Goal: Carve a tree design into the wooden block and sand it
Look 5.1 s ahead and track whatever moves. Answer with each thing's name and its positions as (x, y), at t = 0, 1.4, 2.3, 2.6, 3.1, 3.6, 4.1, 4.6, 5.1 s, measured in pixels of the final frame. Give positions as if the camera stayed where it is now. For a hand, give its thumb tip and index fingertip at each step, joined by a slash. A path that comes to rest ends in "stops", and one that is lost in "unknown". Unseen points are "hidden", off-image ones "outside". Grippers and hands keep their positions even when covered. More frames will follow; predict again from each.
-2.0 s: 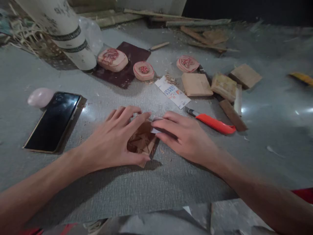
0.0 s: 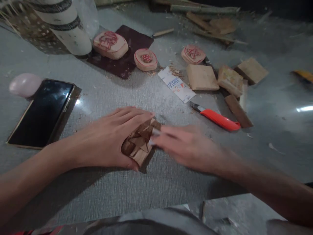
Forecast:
carved wooden block: (140, 142) (140, 142) (140, 144) (140, 142) (139, 144) (139, 147) (139, 144) (139, 139) (108, 85)
folded piece of sandpaper: (155, 136) (159, 125) (159, 129) (159, 124) (161, 122) (168, 117) (170, 112) (169, 117) (172, 118)
left hand: (137, 168)/(155, 120) (139, 162)/(152, 122) (138, 164)/(154, 123) (138, 164)/(154, 124) (134, 166)/(153, 122) (133, 167)/(153, 122) (137, 170)/(152, 120) (136, 158)/(155, 114) (119, 121)/(135, 72)
right hand: (166, 137)/(156, 139) (158, 139)/(159, 142) (158, 139)/(160, 142) (158, 135)/(162, 140) (162, 127)/(166, 131) (167, 123)/(166, 129) (168, 121)/(167, 124) (168, 124)/(165, 125) (171, 127)/(166, 128)

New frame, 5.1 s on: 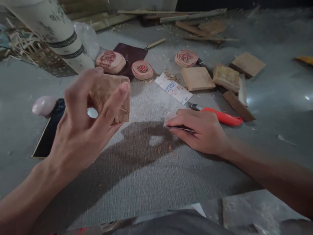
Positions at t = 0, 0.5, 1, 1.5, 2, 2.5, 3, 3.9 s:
carved wooden block: (111, 99) (105, 96) (135, 135) (135, 134) (133, 137) (138, 139) (140, 142) (143, 142)
folded piece of sandpaper: (171, 120) (171, 122) (171, 122) (170, 123) (174, 124) (176, 120) (156, 141) (152, 154)
left hand: (123, 128)/(131, 87) (120, 125)/(120, 79) (136, 154)/(146, 118) (134, 149)/(144, 136) (131, 155)/(145, 137) (133, 146)/(147, 126) (142, 150)/(147, 130) (142, 149)/(149, 131)
right hand: (170, 128)/(166, 130) (171, 130)/(167, 131) (172, 130)/(168, 130) (170, 131)/(167, 131) (172, 130)/(167, 128) (172, 128)/(166, 123) (157, 150)/(159, 150) (157, 152)/(163, 156)

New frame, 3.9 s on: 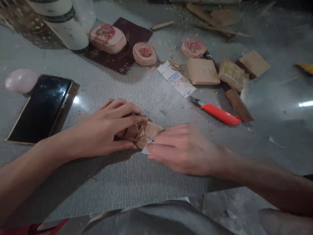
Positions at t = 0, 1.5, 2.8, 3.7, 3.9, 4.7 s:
folded piece of sandpaper: (148, 147) (156, 127) (154, 126) (173, 114) (169, 123) (151, 132)
right hand: (154, 146)/(160, 150) (154, 137)/(163, 143) (153, 135)/(161, 143) (168, 121)/(166, 123) (166, 130)/(163, 130) (150, 139)/(155, 143)

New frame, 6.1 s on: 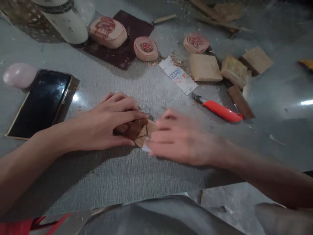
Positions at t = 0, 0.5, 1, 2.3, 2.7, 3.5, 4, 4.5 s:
folded piece of sandpaper: (147, 146) (149, 139) (149, 142) (152, 132) (146, 153) (150, 138) (151, 135) (154, 126)
right hand: (153, 138)/(155, 142) (152, 138)/(157, 140) (154, 136)/(157, 138) (153, 136)/(157, 141) (156, 137)/(160, 147) (155, 135)/(163, 142) (153, 138)/(161, 143) (155, 132)/(161, 139)

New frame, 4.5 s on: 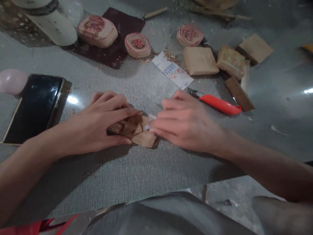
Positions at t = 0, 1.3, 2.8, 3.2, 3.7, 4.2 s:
folded piece of sandpaper: (149, 124) (151, 121) (145, 142) (151, 130) (151, 129) (152, 126)
right hand: (150, 131)/(158, 138) (150, 133)/(158, 138) (147, 139)/(157, 142) (150, 138)/(160, 140) stops

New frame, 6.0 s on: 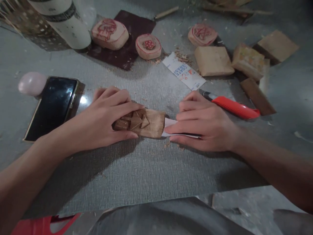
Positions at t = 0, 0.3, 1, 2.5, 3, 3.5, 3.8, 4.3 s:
carved wooden block: (140, 121) (139, 124) (140, 118) (140, 118) (142, 125) (150, 120) (146, 119) (149, 130)
folded piece of sandpaper: (171, 129) (180, 136) (160, 152) (161, 154) (176, 109) (170, 112) (167, 117) (162, 128)
left hand: (138, 130)/(140, 113) (136, 130)/(142, 113) (150, 139)/(152, 140) (146, 146)/(148, 151) (145, 138)/(146, 114) (135, 129)/(150, 106) (147, 145)/(151, 104) (146, 150)/(156, 109)
right hand: (168, 137)/(169, 135) (172, 148)/(163, 124) (163, 149)/(141, 139) (166, 150)/(143, 147) (181, 113)/(180, 119) (174, 118)/(174, 122) (169, 124)/(171, 128) (170, 133)/(168, 138)

